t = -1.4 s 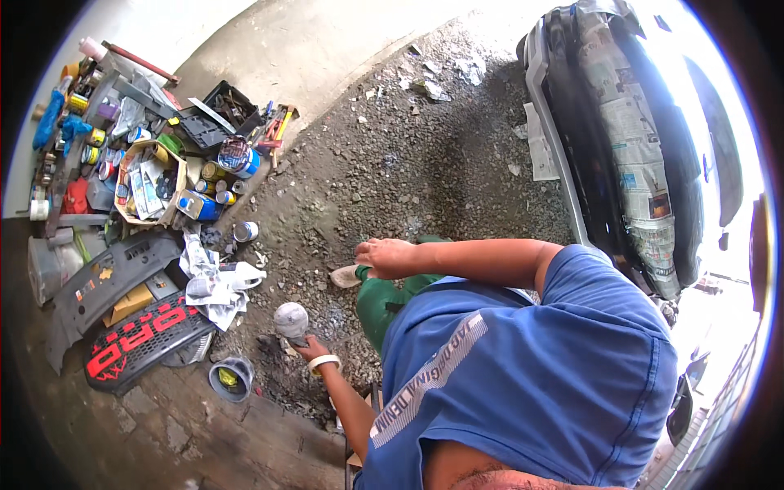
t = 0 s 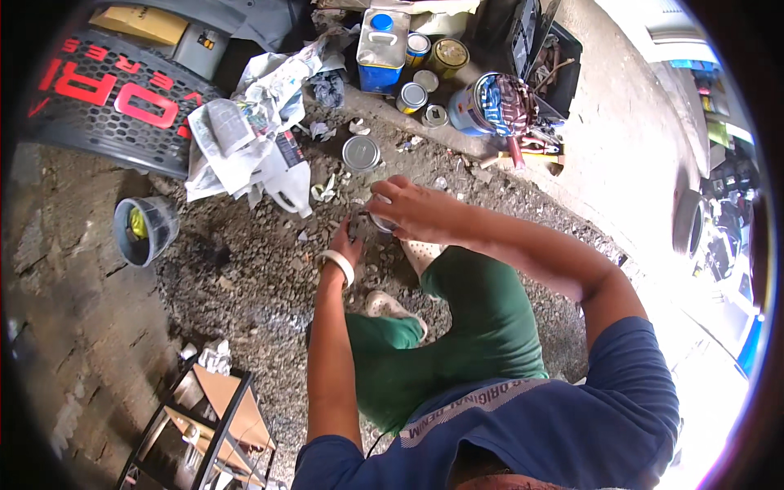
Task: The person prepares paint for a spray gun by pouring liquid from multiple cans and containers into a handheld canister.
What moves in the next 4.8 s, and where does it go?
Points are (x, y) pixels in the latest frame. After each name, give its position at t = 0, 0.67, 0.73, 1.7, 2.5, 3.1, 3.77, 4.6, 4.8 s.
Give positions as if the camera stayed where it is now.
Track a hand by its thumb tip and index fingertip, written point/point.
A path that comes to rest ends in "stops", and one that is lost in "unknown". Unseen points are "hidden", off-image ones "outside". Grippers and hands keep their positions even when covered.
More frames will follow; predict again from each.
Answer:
spray gun with metal cup: (366, 223) (333, 171) (338, 168) (321, 205) (330, 199) (313, 214) (314, 217) (326, 220) (341, 221)
spray gun cup lid: (383, 220) (511, 106) stops
blue-handled screwdriver: hidden hidden hidden hidden (530, 199) (386, 160) stops
left hand: (359, 238)/(347, 214) (321, 211)/(310, 194) (323, 207)/(313, 190) (314, 227)/(300, 214) (320, 227)/(306, 211) (310, 243)/(295, 230) (311, 245)/(294, 232) (319, 243)/(305, 228) (325, 242)/(310, 223)
right hand: (399, 228)/(376, 203) (543, 84)/(534, 90) (546, 97)/(543, 99) (530, 138)/(537, 132) (528, 168)/(526, 168) (388, 164)/(393, 162) (383, 167)/(389, 166) (381, 165)/(378, 167) (381, 165)/(382, 163)

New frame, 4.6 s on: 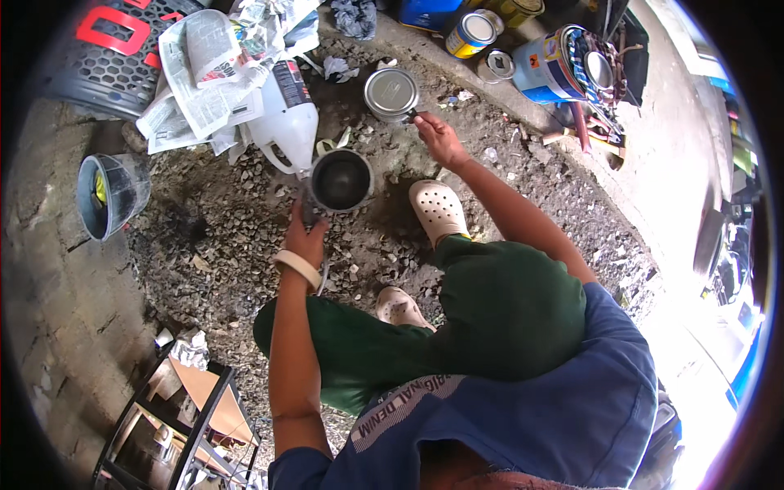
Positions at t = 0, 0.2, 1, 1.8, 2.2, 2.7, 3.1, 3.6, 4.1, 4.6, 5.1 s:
spray gun with metal cup: (334, 186) (355, 190) (360, 197) (356, 195) (359, 198) (355, 199) (361, 205) (374, 210) stops
blue-handled screwdriver: (416, 118) (416, 116) hidden (487, 108) (454, 112) (443, 113) (428, 115) (432, 104) (431, 101) (475, 101) (438, 89)
left hand: (321, 219)/(304, 196) (329, 218)/(311, 190) (333, 223)/(320, 195) (327, 225)/(311, 195) (329, 224)/(315, 196) (328, 226)/(314, 198) (333, 230)/(320, 199) (340, 232)/(329, 201) stops
right hand: (417, 119)/(410, 123) (417, 119)/(417, 119) (426, 104)/(428, 99) (389, 94)/(409, 81) (422, 105)/(424, 107) (414, 106)/(410, 107) (405, 108)/(405, 117) (407, 96)/(408, 103) (402, 94)/(404, 105) (405, 79)/(411, 84) (398, 80)/(399, 85)

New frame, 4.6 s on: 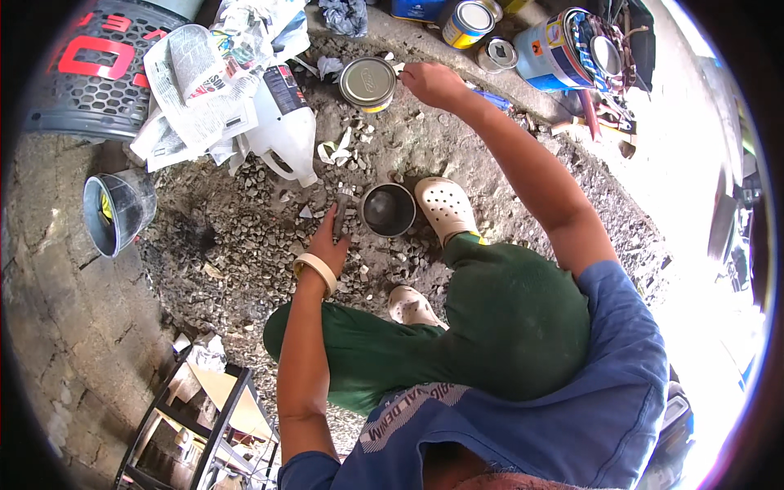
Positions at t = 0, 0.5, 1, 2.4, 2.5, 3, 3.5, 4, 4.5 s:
spray gun with metal cup: (380, 212) (381, 213) (379, 211) (384, 207) (384, 207) (383, 206) (378, 208) (383, 200) (390, 187)
blue-handled screwdriver: (478, 93) (438, 83) (465, 77) (532, 104) (533, 103) (531, 93) (470, 88) (570, 139) (617, 116)
left hand: (346, 236)/(334, 204) (345, 237)/(333, 205) (345, 235)/(333, 204) (348, 233)/(338, 200) (348, 233)/(337, 199) (348, 232)/(336, 198) (345, 233)/(334, 200) (351, 228)/(338, 195) (352, 218)/(339, 185)
right hand: (402, 75)/(409, 79) (395, 76)/(397, 81) (390, 62)/(393, 62) (493, 35)/(487, 43) (493, 35)/(488, 43) (487, 32)/(484, 41) (496, 37)/(485, 38) (535, 70)/(530, 71) (548, 116)/(551, 96)

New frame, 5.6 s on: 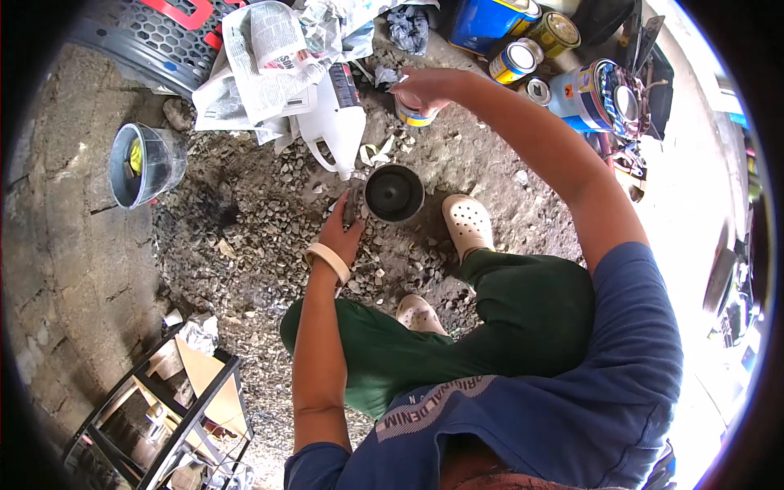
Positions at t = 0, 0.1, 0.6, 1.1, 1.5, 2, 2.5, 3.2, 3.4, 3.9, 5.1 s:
spray gun with metal cup: (386, 197) (385, 196) (385, 198) (390, 196) (393, 195) (355, 210) (370, 182) (424, 133) (429, 135) stops
yellow-labelled metal paint can: (415, 113) (415, 113) (415, 113) (415, 113) (415, 113) (415, 103) (431, 100) (492, 102) (492, 106) (482, 107) (478, 107)
larger round metal can lid: (413, 98) (413, 98) (412, 90) (500, 143) (507, 175) stops
right hand: (431, 113)/(391, 91) (430, 112)/(389, 89) (427, 110)/(395, 80) (515, 122)/(489, 130) (500, 153)/(518, 138) (406, 131)/(431, 76) (428, 129)/(443, 65) (503, 152)/(482, 33) (511, 159)/(472, 43) (515, 156)/(443, 42) (515, 155)/(424, 52)

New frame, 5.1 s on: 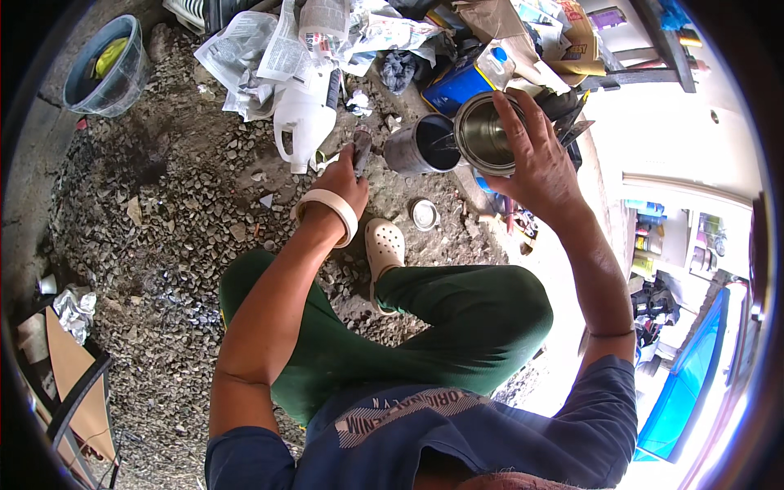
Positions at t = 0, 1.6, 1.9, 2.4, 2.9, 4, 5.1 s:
spray gun with metal cup: (413, 148) (301, 166) (303, 166) (335, 152) (335, 154) (302, 162) (312, 185)
yellow-labelled metal paint can: (491, 134) (387, 125) (394, 128) stops
larger round metal can lid: (424, 214) (424, 214) (424, 214) (424, 214) (419, 209) (392, 121) hidden
left hand: (359, 177)/(346, 147) (293, 195)/(276, 173) (300, 195)/(284, 173) (325, 186)/(313, 161) (325, 185)/(314, 161) (299, 191)/(287, 172) (297, 203)/(279, 178)
right hand: (491, 173)/(497, 91) (365, 145)/(404, 113) (370, 151)/(409, 118) (503, 207)/(527, 194) (413, 228)/(409, 201) (383, 140)/(409, 122) (355, 99)/(363, 73)

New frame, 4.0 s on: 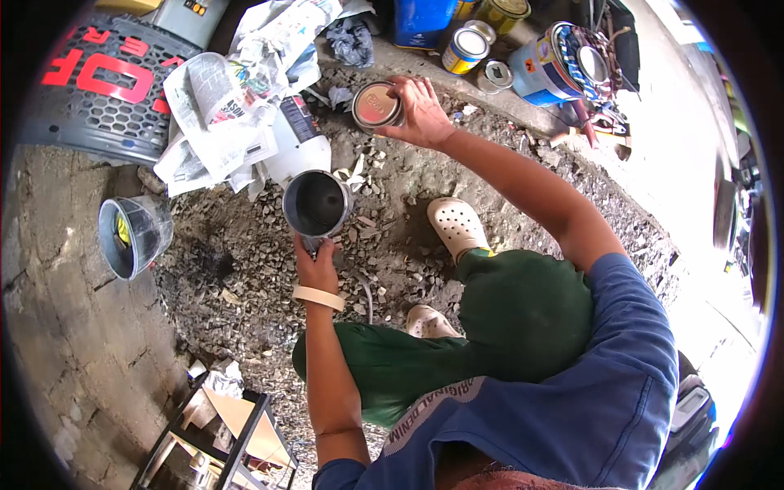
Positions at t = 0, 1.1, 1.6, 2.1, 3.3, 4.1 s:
spray gun with metal cup: (316, 209) (338, 223) (360, 204) (386, 197) (374, 196) hidden
left hand: (327, 239)/(310, 225) (332, 251)/(306, 235) (346, 243)/(322, 223) (361, 237)/(339, 211) (355, 236)/(336, 210) unknown
right hand: (381, 130)/(395, 92) (320, 116)/(307, 85) (453, 66)/(450, 44) (469, 54)/(452, 32) stops

